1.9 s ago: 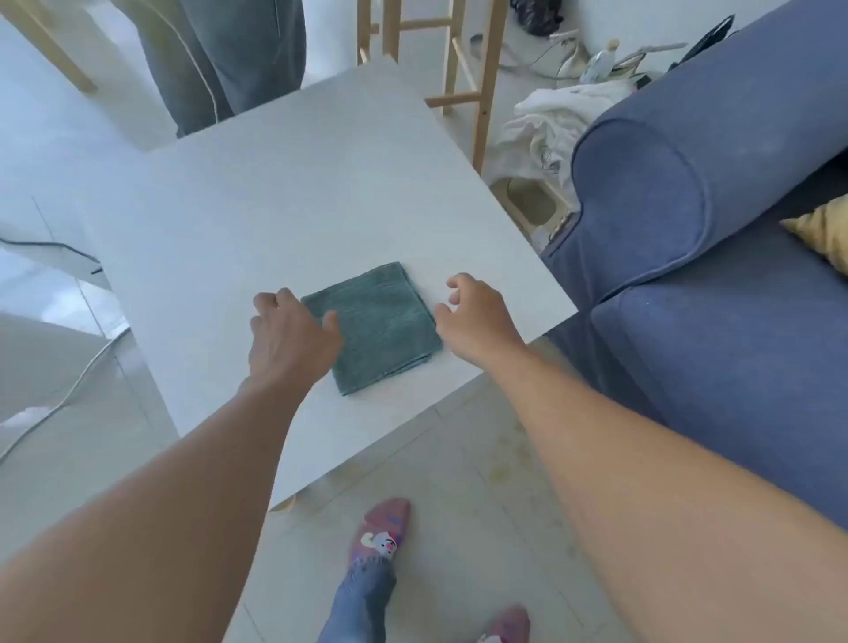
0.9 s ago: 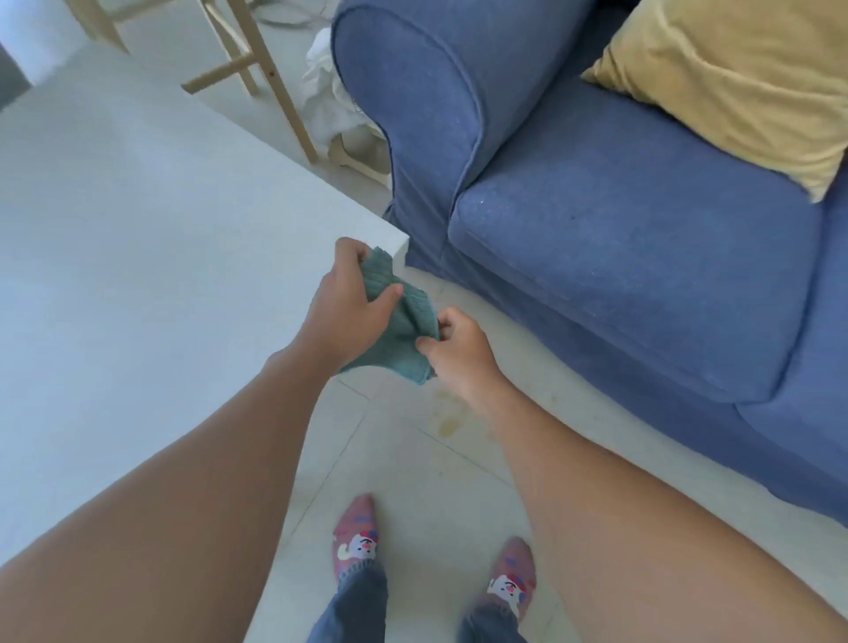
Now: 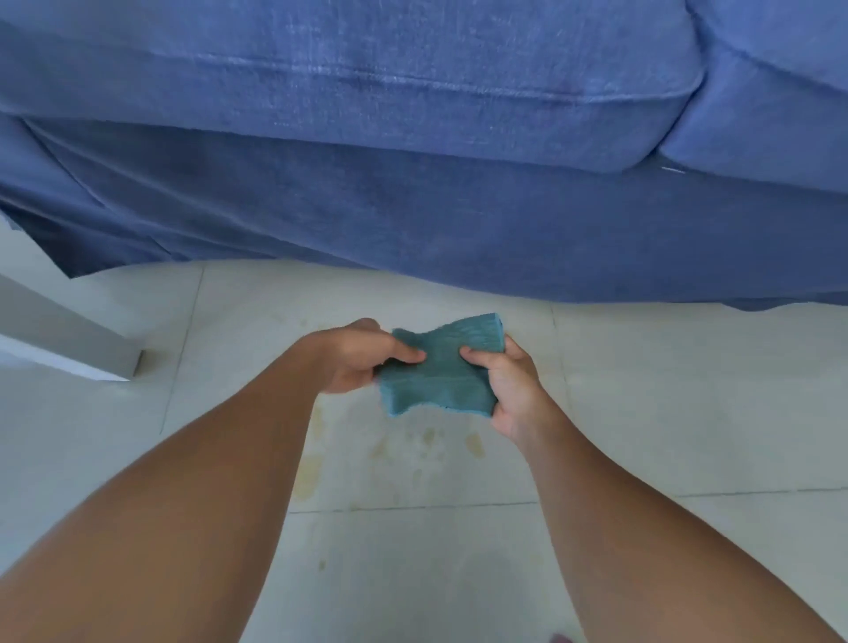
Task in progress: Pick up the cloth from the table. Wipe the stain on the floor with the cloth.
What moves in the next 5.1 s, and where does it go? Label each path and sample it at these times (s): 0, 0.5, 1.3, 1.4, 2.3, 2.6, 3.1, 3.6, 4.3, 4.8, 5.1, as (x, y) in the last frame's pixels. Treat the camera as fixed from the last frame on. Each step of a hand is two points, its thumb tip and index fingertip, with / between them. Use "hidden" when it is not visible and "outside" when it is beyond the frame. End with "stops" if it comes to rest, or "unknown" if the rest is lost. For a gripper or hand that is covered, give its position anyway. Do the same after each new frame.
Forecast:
folded teal cloth: (443, 370) (460, 356) (488, 380) (489, 381) (466, 390) (501, 399) (512, 383) (497, 403) (478, 448) (453, 479) (387, 535)
left hand: (424, 354)/(423, 359) (440, 358)/(449, 326) (485, 426)/(480, 388) (484, 415)/(482, 395) (425, 391)/(435, 370) (407, 411)/(404, 332) (353, 421)/(393, 335) (331, 437)/(379, 341) (290, 470)/(326, 365) (219, 529)/(257, 401) (222, 521)/(268, 391)
right hand: (456, 357)/(459, 339) (469, 373)/(471, 341) (518, 389)/(516, 388) (516, 392)/(516, 392) (474, 375)/(490, 342) (475, 404)/(503, 369) (485, 382)/(517, 351) (456, 394)/(488, 364) (437, 442)/(466, 403) (408, 478)/(443, 430) (337, 587)/(350, 511)

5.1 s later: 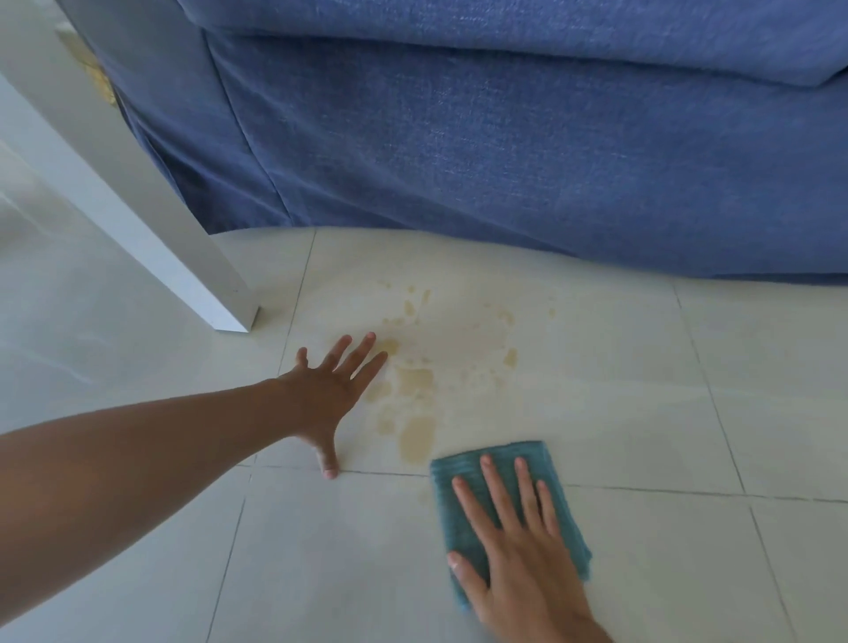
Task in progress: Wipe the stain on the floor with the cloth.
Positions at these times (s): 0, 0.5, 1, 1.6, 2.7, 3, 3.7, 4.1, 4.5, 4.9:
folded teal cloth: (507, 517) (493, 460) (484, 408) (421, 384) (410, 309) (415, 371) (546, 323) (406, 401) (439, 458) (541, 383)
left hand: (332, 480)/(379, 349) (320, 451)/(362, 328) (322, 445)/(362, 325) (305, 440)/(343, 326) (306, 430)/(336, 311) (307, 432)/(341, 314) (332, 432)/(382, 324) (271, 435)/(328, 322) (297, 431)/(344, 324) (295, 445)/(348, 339)
right hand: (453, 570)/(463, 487) (440, 487)/(455, 425) (433, 410)/(460, 366) (364, 389)/(388, 346) (359, 317)/(375, 278) (373, 386)/(374, 344) (502, 314)/(524, 286) (351, 419)/(365, 376) (387, 496)/(395, 435) (491, 364)/(524, 335)

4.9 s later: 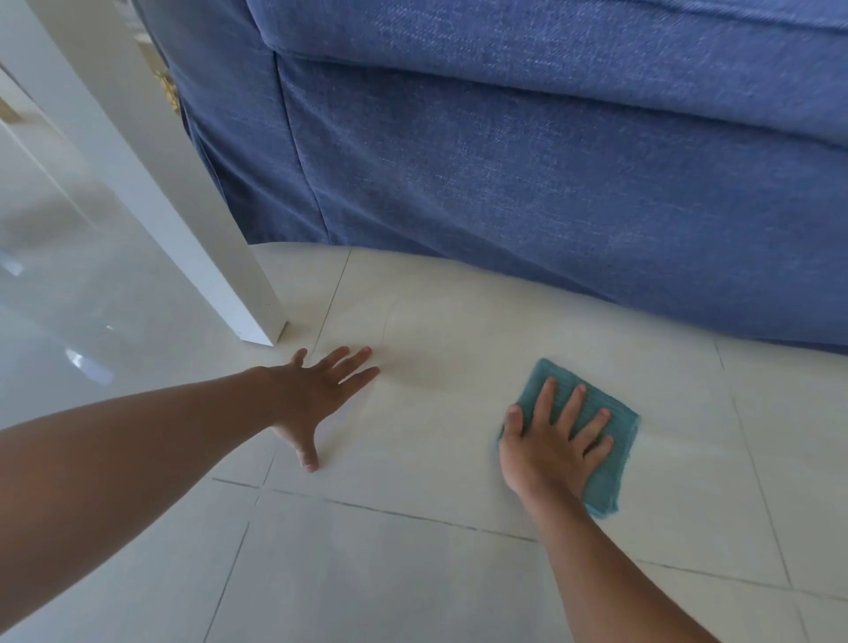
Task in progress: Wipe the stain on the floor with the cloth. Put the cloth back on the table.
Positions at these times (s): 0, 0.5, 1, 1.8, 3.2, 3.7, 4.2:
folded teal cloth: (571, 435) (459, 425) (468, 419) (484, 386) (467, 407) (465, 329) outside
left hand: (307, 471)/(372, 365) (413, 393)/(419, 349) (449, 362)/(447, 351) (392, 415)/(417, 345) (453, 355)/(436, 367) (431, 294)/(428, 244) outside
right hand: (519, 407)/(556, 381) (491, 396)/(495, 355) (508, 381)/(502, 367) (457, 381)/(476, 340) (494, 402)/(506, 383) (506, 302)/(516, 277) outside

